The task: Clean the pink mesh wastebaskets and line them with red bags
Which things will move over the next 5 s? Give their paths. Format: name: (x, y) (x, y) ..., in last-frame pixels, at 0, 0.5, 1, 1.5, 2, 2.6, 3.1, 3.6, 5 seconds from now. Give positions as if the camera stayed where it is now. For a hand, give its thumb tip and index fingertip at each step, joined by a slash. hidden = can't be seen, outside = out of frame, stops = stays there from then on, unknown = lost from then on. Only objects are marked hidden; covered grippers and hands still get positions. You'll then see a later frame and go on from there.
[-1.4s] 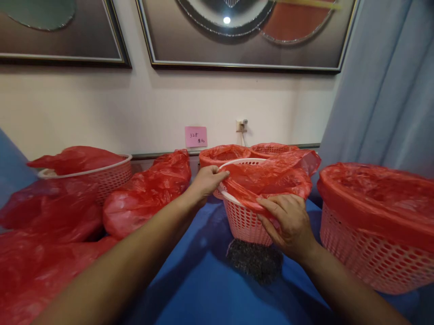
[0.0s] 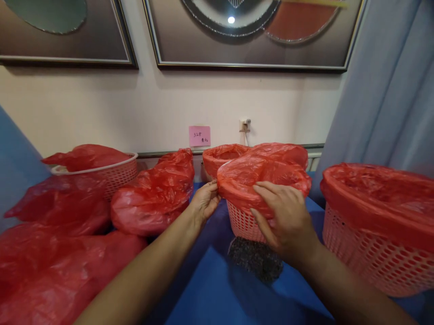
left hand: (223, 184)/(223, 178) (225, 197)/(223, 191) (243, 172)/(231, 174) (227, 193)/(220, 190) (231, 192)/(222, 183) (224, 200)/(223, 193) (230, 179)/(229, 177) (229, 189)/(226, 193) unknown
right hand: (258, 208)/(255, 190) (288, 202)/(275, 196) (254, 214)/(244, 200) (266, 212)/(261, 199) (288, 212)/(279, 193) (256, 201)/(246, 194) (257, 203)/(253, 197) (278, 205)/(271, 200) (263, 203)/(257, 199)

